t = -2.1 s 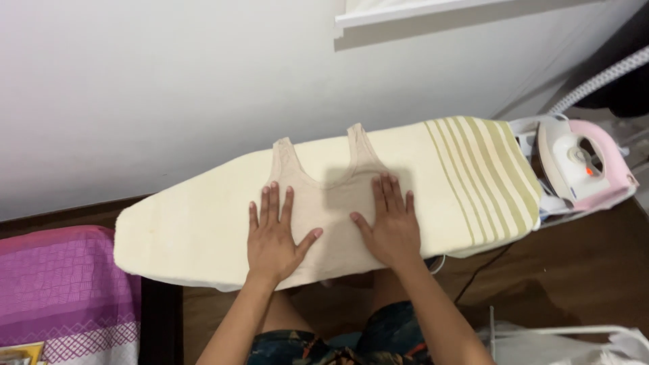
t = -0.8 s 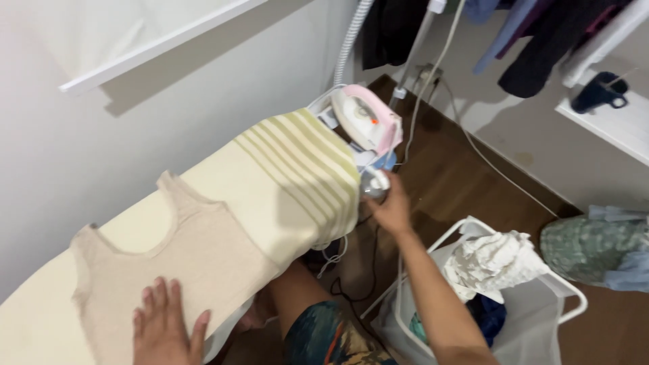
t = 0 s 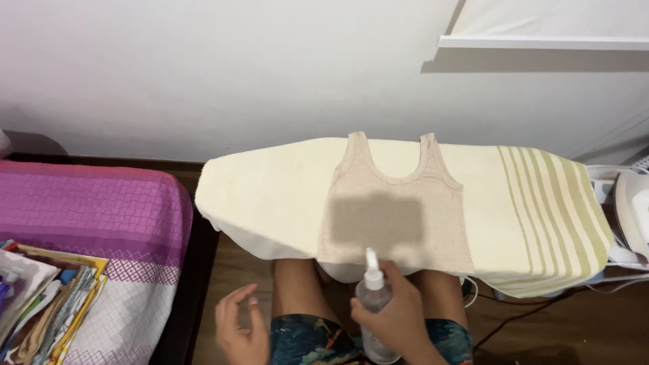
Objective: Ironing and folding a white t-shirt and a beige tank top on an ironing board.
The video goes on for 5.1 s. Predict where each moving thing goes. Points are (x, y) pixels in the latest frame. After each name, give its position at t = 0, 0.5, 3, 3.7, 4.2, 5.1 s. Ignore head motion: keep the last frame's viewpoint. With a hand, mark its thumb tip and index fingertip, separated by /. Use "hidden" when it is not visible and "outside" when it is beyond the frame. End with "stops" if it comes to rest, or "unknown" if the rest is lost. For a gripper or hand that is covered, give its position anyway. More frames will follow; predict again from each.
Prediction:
pink and white iron: (634, 211) (634, 211) (630, 187) (358, 216) (349, 209) (364, 207)
clear spray bottle: (377, 309) (405, 265) hidden hidden hidden hidden
left hand: (252, 298)/(253, 287) (287, 284)/(288, 274) (315, 189)/(310, 186) (330, 163)/(322, 165) (326, 156)/(321, 158) (337, 167)/(321, 163)
right hand: (354, 302)/(370, 267) (378, 255)/(399, 217) (599, 248)/(621, 248) (354, 196)/(380, 194) (345, 198)/(365, 199) (362, 192)/(385, 192)

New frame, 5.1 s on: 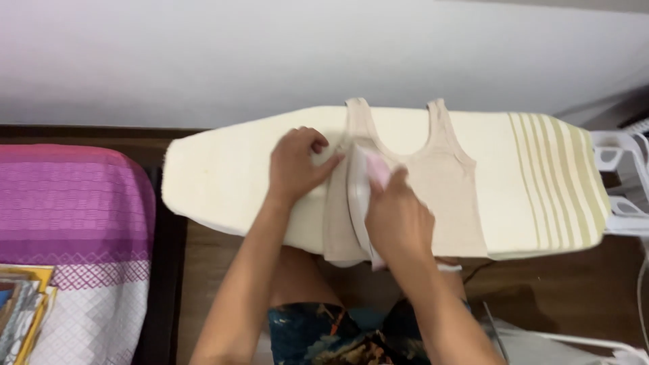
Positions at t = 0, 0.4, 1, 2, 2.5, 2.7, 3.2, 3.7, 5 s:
pink and white iron: (372, 203) (427, 199) (470, 208) (449, 247) (450, 222) (455, 205) (460, 197) (461, 211) (556, 209)
left hand: (340, 155)/(320, 150) (337, 156)/(324, 148) (402, 231)/(389, 179) (439, 133)/(424, 128) (486, 170)/(487, 168) (485, 171)/(490, 167) (426, 176)/(434, 159) (401, 236)/(379, 177) (332, 149)/(307, 136)
right hand: (375, 189)/(399, 187) (422, 189)/(456, 190) (469, 198)/(493, 190) (461, 239)/(483, 244) (462, 225)/(482, 223) (466, 200)/(484, 201) (479, 192)/(497, 193) (464, 205)/(492, 193) (552, 195)/(602, 189)

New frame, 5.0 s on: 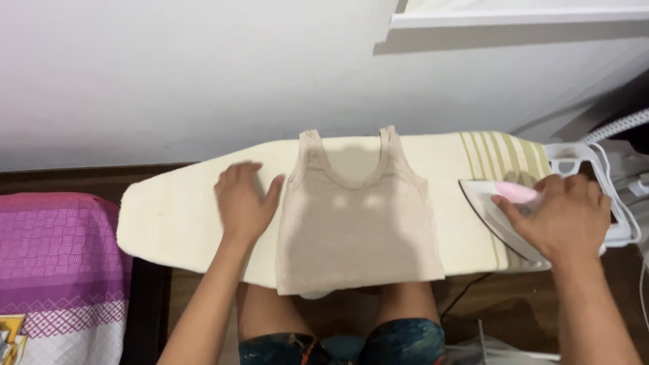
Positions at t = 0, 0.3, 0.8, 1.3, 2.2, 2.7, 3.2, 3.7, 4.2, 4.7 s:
beige tank top: (358, 223) (360, 226) (362, 203) (355, 200) stops
pink and white iron: (512, 215) (541, 223) (541, 223) (519, 214) (393, 229) (363, 221) (316, 215) (398, 214) (426, 193) (460, 212)
left hand: (281, 177)/(258, 167) (321, 139)/(297, 156) (311, 105)/(302, 109) (295, 211)/(279, 214) (280, 247)/(271, 254) (291, 161)/(284, 164) (288, 158)/(281, 159) (316, 179)/(314, 168) (340, 212)/(313, 167) (316, 237)/(289, 191)
right hand: (501, 203)/(549, 192) (394, 131)/(413, 127) (402, 97)/(407, 114) (526, 205)/(563, 191) (380, 236)/(404, 223) (346, 221)/(384, 213) (302, 206)/(338, 201) (388, 196)/(419, 211) (411, 176)/(451, 191) (447, 205)/(477, 198)

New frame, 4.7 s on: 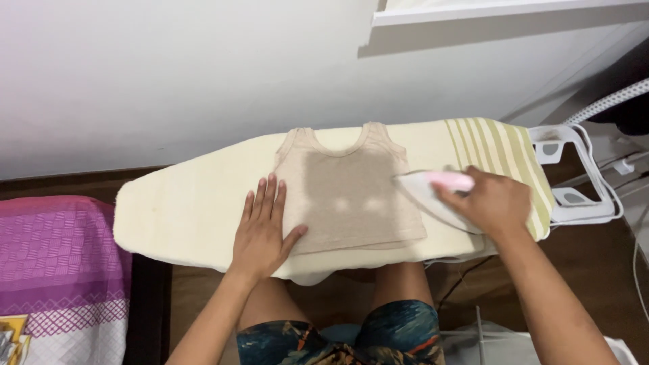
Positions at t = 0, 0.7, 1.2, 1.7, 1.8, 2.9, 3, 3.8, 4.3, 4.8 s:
beige tank top: (347, 193) (351, 197) (350, 244) (347, 223) stops
pink and white iron: (444, 198) (496, 192) (496, 192) (496, 192) (482, 188) (309, 179) (312, 184) (309, 199) (318, 215) (394, 218)
left hand: (306, 226)/(279, 183) (285, 234)/(277, 256) (275, 300)/(269, 322) (281, 196)/(268, 188) (291, 167)/(275, 156) (299, 136)/(296, 128) (300, 137)/(297, 129) (293, 124)/(288, 118) (281, 202)/(274, 198) (291, 207)/(274, 202)
right hand: (431, 191)/(461, 184) (417, 221)/(426, 227) (429, 283)/(427, 287) (496, 192)/(540, 178) (484, 174)/(532, 152) (314, 164)/(331, 168) (314, 172)/(332, 176) (317, 194)/(334, 199) (321, 202)/(341, 202) (404, 205)/(418, 216)

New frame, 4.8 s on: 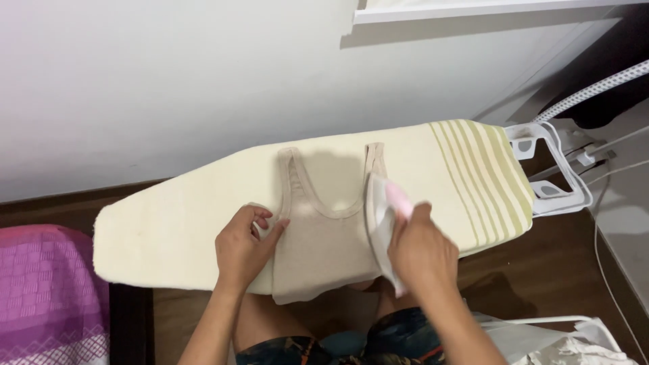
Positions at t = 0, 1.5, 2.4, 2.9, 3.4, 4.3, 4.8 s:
beige tank top: (335, 238) (335, 238) (335, 238) (351, 244) (362, 244) (358, 107) (353, 87)
pink and white iron: (390, 228) (366, 235) (538, 225) stops
left hand: (285, 223)/(267, 218) (280, 224)/(266, 220) (279, 297)/(262, 300) (291, 304)/(292, 305) (289, 213)/(309, 191) (224, 47)/(225, 50) (200, 40)/(202, 43)
right hand: (400, 215)/(413, 225) (362, 227)/(380, 223) (418, 250)/(442, 229) (293, 333)/(301, 305) (345, 319)/(339, 305) (479, 47)/(461, 50) (488, 32)/(474, 44)

